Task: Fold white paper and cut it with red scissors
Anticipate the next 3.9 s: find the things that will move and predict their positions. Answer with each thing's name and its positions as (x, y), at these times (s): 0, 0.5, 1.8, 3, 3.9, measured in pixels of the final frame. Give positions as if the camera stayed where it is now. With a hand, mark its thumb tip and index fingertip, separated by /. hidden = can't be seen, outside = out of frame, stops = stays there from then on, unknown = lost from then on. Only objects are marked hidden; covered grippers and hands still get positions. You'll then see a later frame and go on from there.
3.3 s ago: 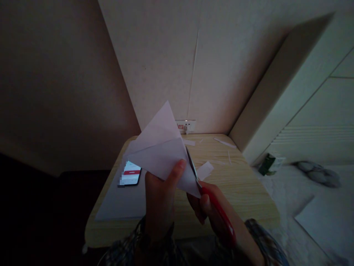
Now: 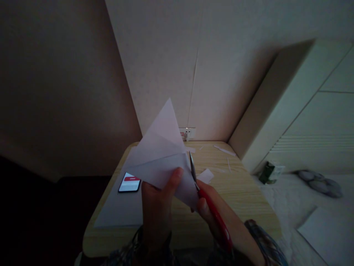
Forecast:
folded white paper triangle: (164, 152) (164, 152) (166, 157) (167, 156) (170, 158)
red-handled scissors: (201, 192) (201, 192) (206, 194) stops
left hand: (180, 166)/(167, 162) (180, 167)/(170, 165) (165, 159)/(160, 164) (164, 164)/(157, 163) (167, 165)/(164, 165)
right hand: (196, 201)/(187, 204) (198, 201)/(185, 205) (203, 201)/(193, 210) (206, 206)/(193, 212) (209, 204)/(194, 206)

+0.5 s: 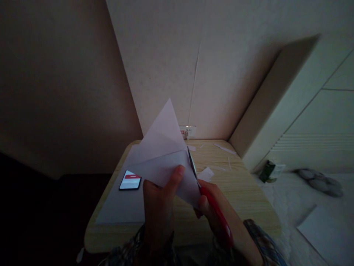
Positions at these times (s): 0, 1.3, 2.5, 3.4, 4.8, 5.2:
folded white paper triangle: (165, 150) (167, 155) (168, 154) (171, 156) (177, 160) (178, 160)
red-handled scissors: (202, 190) (207, 192) (209, 193) (210, 193) (211, 190) (211, 189)
left hand: (181, 165)/(171, 163) (167, 157)/(161, 162) (165, 162)/(158, 161) (169, 162)/(165, 163) (174, 164)/(170, 164) (174, 164)/(169, 163)
right hand: (200, 199)/(186, 203) (205, 199)/(194, 208) (208, 204)/(195, 209) (210, 202)/(195, 203) (211, 197)/(190, 194) (208, 196)/(199, 207)

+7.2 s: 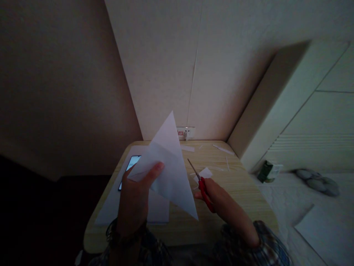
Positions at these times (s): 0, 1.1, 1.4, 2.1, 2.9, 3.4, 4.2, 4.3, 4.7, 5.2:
folded white paper triangle: (168, 164) (175, 165) (179, 166) (191, 175) (197, 180) (198, 177) (194, 175) (195, 173) (191, 170) (190, 178)
red-handled scissors: (201, 183) (211, 178) (209, 174) (216, 168) (222, 170) (223, 168) (221, 168) (222, 167) (217, 167) (217, 173)
left hand: (163, 161)/(157, 160) (172, 162)/(166, 160) (178, 167)/(171, 166) (184, 172)/(178, 172) (177, 174)/(184, 171) (177, 172)/(182, 169) (180, 172)/(179, 171) (179, 170)/(179, 171) (178, 168)/(178, 168) (183, 174)/(179, 172)
right hand: (196, 192)/(200, 194) (193, 187)/(199, 188) (191, 178)/(196, 179) (197, 171)/(205, 178) (201, 171)/(207, 174) (203, 169)/(208, 174) (200, 169)/(208, 176) (201, 170)/(207, 175) (199, 171)/(204, 174) (198, 176)/(204, 180)

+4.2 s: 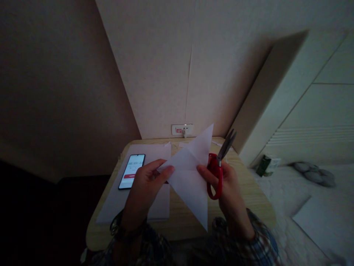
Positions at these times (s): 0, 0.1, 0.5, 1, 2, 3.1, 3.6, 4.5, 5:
folded white paper triangle: (192, 171) (192, 169) (189, 166) (188, 174) (178, 166) (184, 160) (185, 162) (191, 158) (177, 149)
red-handled scissors: (218, 163) (219, 162) (214, 162) (215, 168) (212, 170) (214, 165) (213, 159) (219, 153) (216, 166)
left hand: (177, 168)/(177, 168) (176, 166)/(177, 167) (175, 165)/(176, 165) (180, 170)/(177, 168) (164, 159)/(166, 159) (181, 159)/(174, 152) (181, 162)/(179, 158) (190, 166)/(185, 164) (180, 159)/(173, 155)
right hand: (197, 165)/(205, 171) (198, 165)/(205, 171) (196, 167)/(201, 169) (195, 172)/(202, 175) (192, 169)/(198, 173) (195, 170)/(202, 173) (193, 160)/(200, 169) (199, 154)/(207, 163) (197, 168)/(201, 174)

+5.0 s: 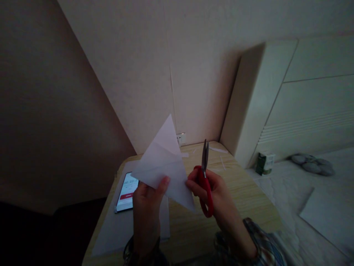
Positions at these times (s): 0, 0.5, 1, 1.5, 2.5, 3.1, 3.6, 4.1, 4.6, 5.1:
folded white paper triangle: (164, 164) (149, 165) (169, 171) (171, 175) (175, 187) (153, 172) (153, 167) (162, 163) (142, 163) (144, 163)
red-handled scissors: (204, 176) (205, 174) (203, 163) (204, 169) (204, 171) (210, 172) (219, 165) (210, 168) (218, 173) (171, 196)
left hand: (168, 174)/(162, 170) (166, 180)/(161, 186) (179, 192)/(171, 202) (153, 178)/(153, 186) (167, 194)/(164, 191) (153, 184)/(149, 180) (154, 181)/(150, 177) (168, 175)/(166, 168) (149, 174)/(146, 172) unknown
right hand: (185, 181)/(190, 186) (186, 181)/(190, 186) (183, 168)/(187, 169) (184, 177)/(189, 178) (186, 177)/(190, 180) (194, 179)/(198, 181) (203, 169)/(204, 170) (194, 169)/(194, 169) (220, 181)/(216, 175) (174, 200)/(172, 192)

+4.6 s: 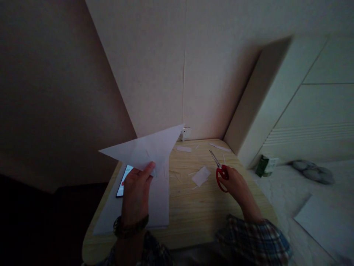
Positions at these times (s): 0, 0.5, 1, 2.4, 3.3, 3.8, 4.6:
folded white paper triangle: (149, 151) (152, 151) (155, 152) (174, 158) (177, 171) (183, 172) (176, 176)
red-handled scissors: (221, 170) (173, 187) hidden (158, 204) stops
right hand: (221, 177)/(219, 172) (176, 190)/(173, 183) (154, 194)/(153, 190) (186, 179)/(193, 189) (206, 172)/(207, 180) (204, 172)/(207, 181) (202, 174)/(203, 180)

